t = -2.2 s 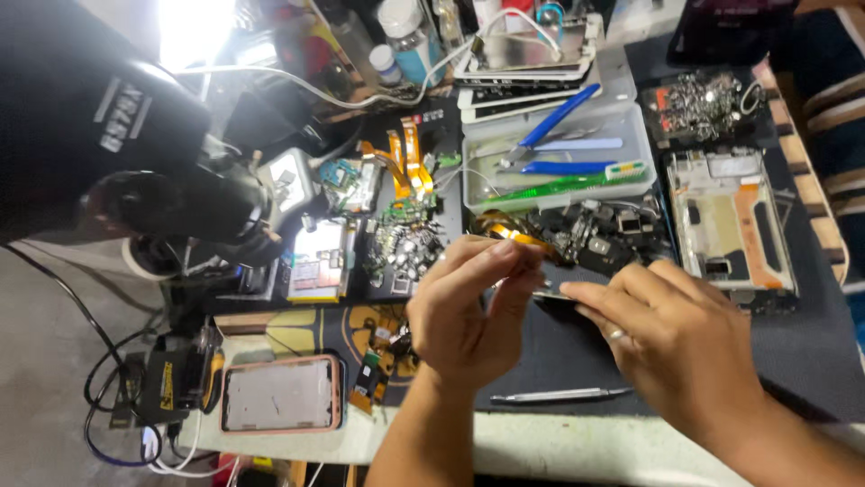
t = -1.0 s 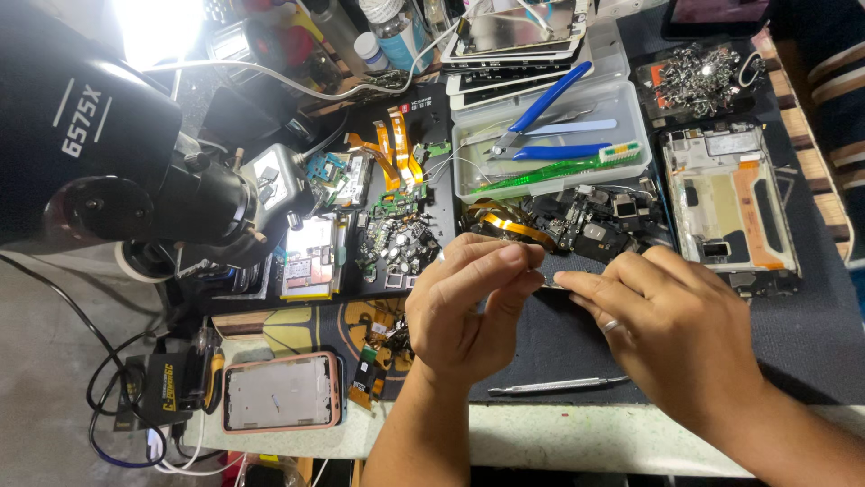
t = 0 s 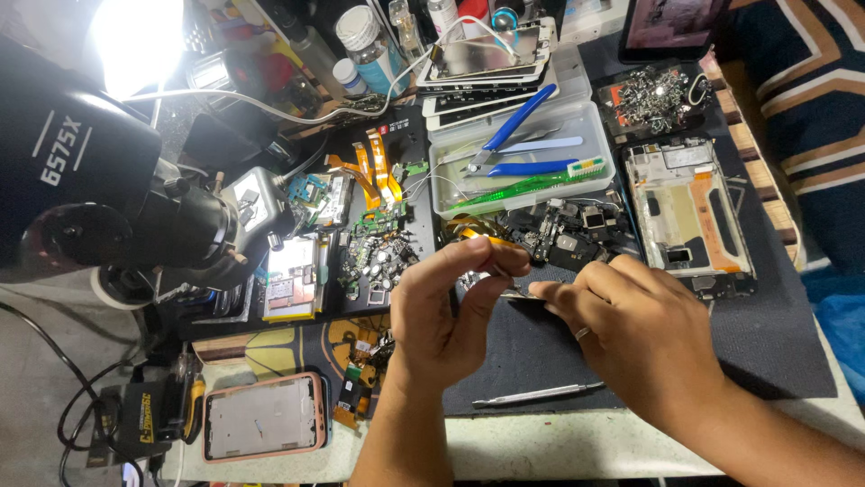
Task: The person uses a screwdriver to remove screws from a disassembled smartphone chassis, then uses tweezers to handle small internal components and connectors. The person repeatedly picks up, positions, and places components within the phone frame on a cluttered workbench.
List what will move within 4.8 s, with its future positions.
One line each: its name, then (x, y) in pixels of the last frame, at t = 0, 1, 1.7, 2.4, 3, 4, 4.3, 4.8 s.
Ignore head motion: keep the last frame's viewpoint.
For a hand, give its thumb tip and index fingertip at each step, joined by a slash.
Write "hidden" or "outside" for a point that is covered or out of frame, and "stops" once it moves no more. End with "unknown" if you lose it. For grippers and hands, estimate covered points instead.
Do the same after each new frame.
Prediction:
thin smartphone with black screen: (532, 299) (538, 295) (534, 297) (534, 296) (537, 298) (556, 312) (555, 306) (547, 299)
left hand: (498, 276)/(478, 239) (521, 276)/(490, 243) (505, 275)/(486, 244) (513, 272)/(489, 236) (522, 276)/(482, 232) (498, 275)/(439, 222) (506, 270)/(443, 224) (518, 279)/(484, 219)
right hand: (554, 304)/(554, 300) (565, 308)/(546, 291) (558, 309)/(545, 290) (558, 309)/(545, 290) (556, 312)/(547, 286) (545, 321)/(558, 300) (546, 316)/(559, 303) (557, 308)/(556, 297)

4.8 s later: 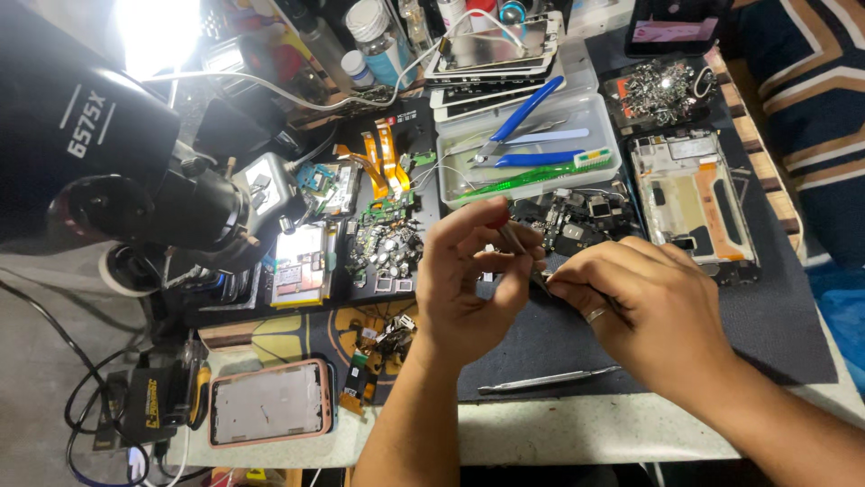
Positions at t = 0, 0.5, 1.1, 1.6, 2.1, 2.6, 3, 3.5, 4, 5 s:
precision screwdriver with red cap: (515, 245) (504, 245) (540, 269) (542, 267) (543, 267) (552, 268) (548, 263) (560, 264) (565, 265) (553, 270)
thin smartphone with black screen: (554, 284) (573, 287) stops
left hand: (527, 264)/(495, 203) (517, 256)/(474, 204) (555, 281)/(519, 256) (553, 277)/(528, 252) (551, 275)/(526, 250) (551, 277)/(538, 247) (556, 272)/(536, 232) (551, 270)/(556, 234) (561, 272)/(560, 234) (572, 292)/(547, 247)
right hand: (564, 293)/(563, 283) (583, 294)/(575, 264) (586, 304)/(587, 275) stops

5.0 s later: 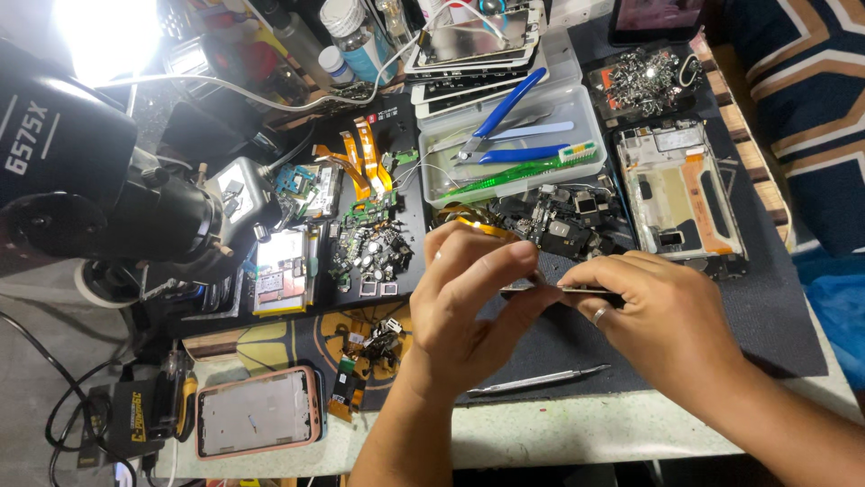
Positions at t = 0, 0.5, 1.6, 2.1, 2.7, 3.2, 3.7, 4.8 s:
precision screwdriver with red cap: (532, 272) (535, 273) (485, 244) (511, 259) (518, 256) (534, 290) (560, 288) (573, 287)
thin smartphone with black screen: (560, 289) (558, 289) (560, 280) (558, 280) (560, 285) (586, 294) stops
left hand: (554, 293)/(524, 249) (550, 282)/(522, 240) (499, 248)/(418, 199) (532, 269)/(474, 228) (531, 269)/(493, 223) (548, 297)/(507, 280) (569, 293)/(546, 276) (579, 296)/(559, 277)
right hand: (571, 302)/(570, 278) (573, 303)/(566, 276) (586, 288)/(573, 273) (570, 301)/(567, 280) (574, 301)/(565, 274) (592, 310)/(588, 280) stops

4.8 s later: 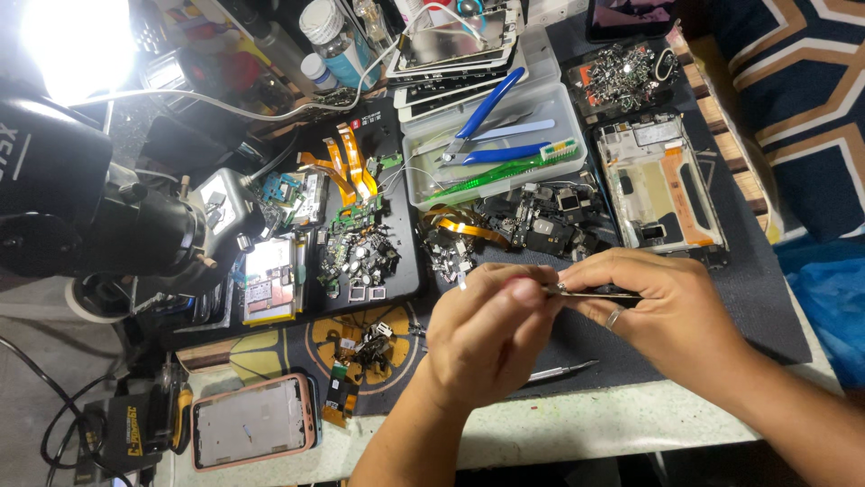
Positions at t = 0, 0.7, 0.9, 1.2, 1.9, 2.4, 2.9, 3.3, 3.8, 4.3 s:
precision screwdriver with red cap: (543, 288) (562, 277) (567, 273) (567, 272) (569, 269) (563, 270) (537, 256) (500, 248) (505, 249) (517, 250)
thin smartphone with black screen: (573, 295) (591, 293) (580, 297) (578, 292) (572, 286) (572, 290) (560, 287) (557, 282) (561, 285) (560, 277)
left hand: (553, 297)/(525, 280) (563, 282)/(573, 249) (579, 287)/(556, 249) (578, 289)/(585, 260) (587, 275)/(551, 238) (579, 281)/(546, 249) (565, 266)/(511, 226) (528, 255)/(440, 219) (535, 259)/(450, 223) (547, 265)/(484, 219)
right hand: (576, 306)/(569, 280) (578, 305)/(572, 281) (576, 305)/(572, 282) (579, 304)/(573, 282) (576, 299)/(571, 276) (577, 301)/(572, 277) (573, 299)/(571, 276) (569, 298)/(567, 273) (573, 301)/(571, 272) (576, 285)/(570, 267)

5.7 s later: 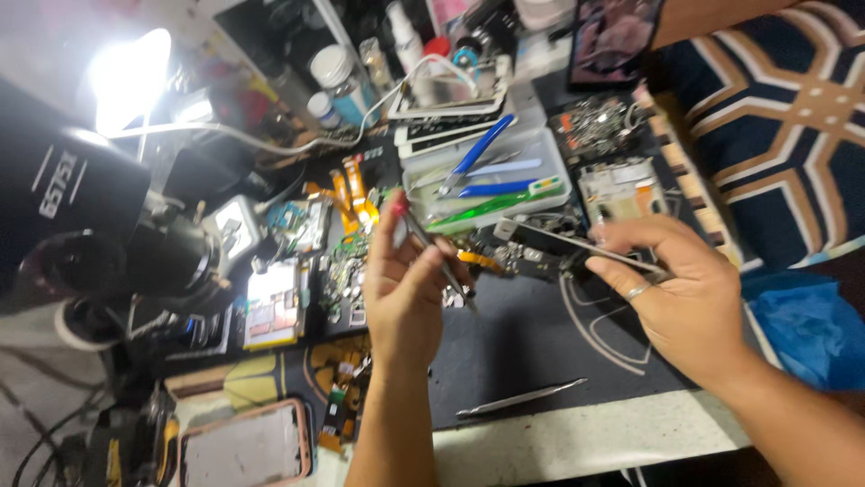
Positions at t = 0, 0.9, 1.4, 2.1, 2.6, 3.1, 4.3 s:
precision screwdriver with red cap: (432, 252) (470, 255) (472, 262) (462, 263) (499, 304) (518, 300) (521, 305)
thin smartphone with black screen: (581, 248) (575, 259) (576, 259) (543, 255) (550, 302) (549, 301) (550, 310)
left hand: (435, 252)/(400, 193) (478, 254)/(492, 234) (475, 255)/(498, 236) (503, 278)/(494, 267) (503, 314)/(497, 306) (506, 302)/(501, 303) (508, 308)/(505, 303)
right hand: (594, 268)/(611, 225) (605, 267)/(663, 231) (608, 266)/(668, 232) (556, 299)/(580, 223) (703, 388)/(697, 363) (725, 408)/(721, 387) (728, 416)/(731, 408)

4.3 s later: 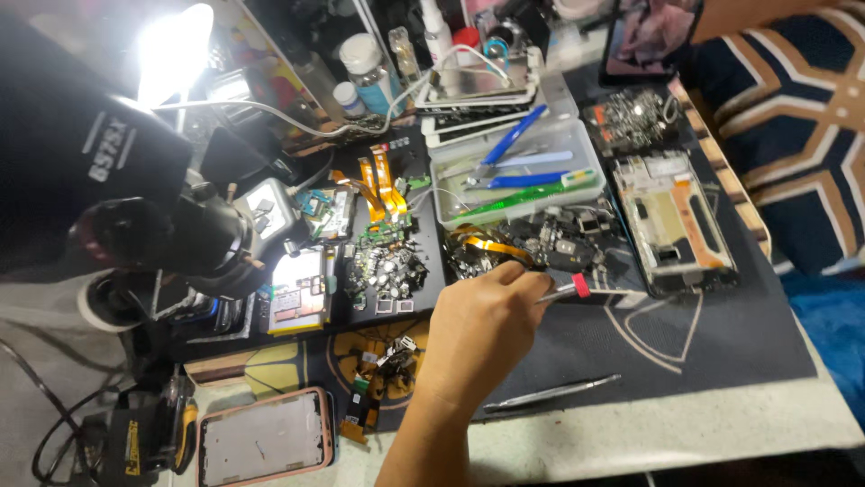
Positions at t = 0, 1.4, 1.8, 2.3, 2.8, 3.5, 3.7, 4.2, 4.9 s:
precision screwdriver with red cap: (557, 292) (461, 279) (450, 282) (467, 268) (485, 267) (492, 269) (487, 265) (507, 267) (511, 269)
thin smartphone with black screen: (588, 298) (531, 304) (534, 305) (530, 297) (524, 297) stops
left hand: (543, 296)/(541, 291) (486, 277)/(469, 254) (474, 280)/(445, 254) (488, 278)/(417, 258) (504, 275)/(472, 250) (508, 275)/(477, 251) (504, 274)/(472, 247) (518, 279)/(497, 252) (518, 281)/(497, 254)
right hand: (763, 413)/(765, 406) (536, 318)/(531, 295) (540, 316)/(538, 296) (555, 323)/(525, 288) (568, 319)/(515, 285) (572, 319)/(516, 286) (572, 320)/(514, 286) (573, 320)/(515, 289) (572, 315)/(520, 292)

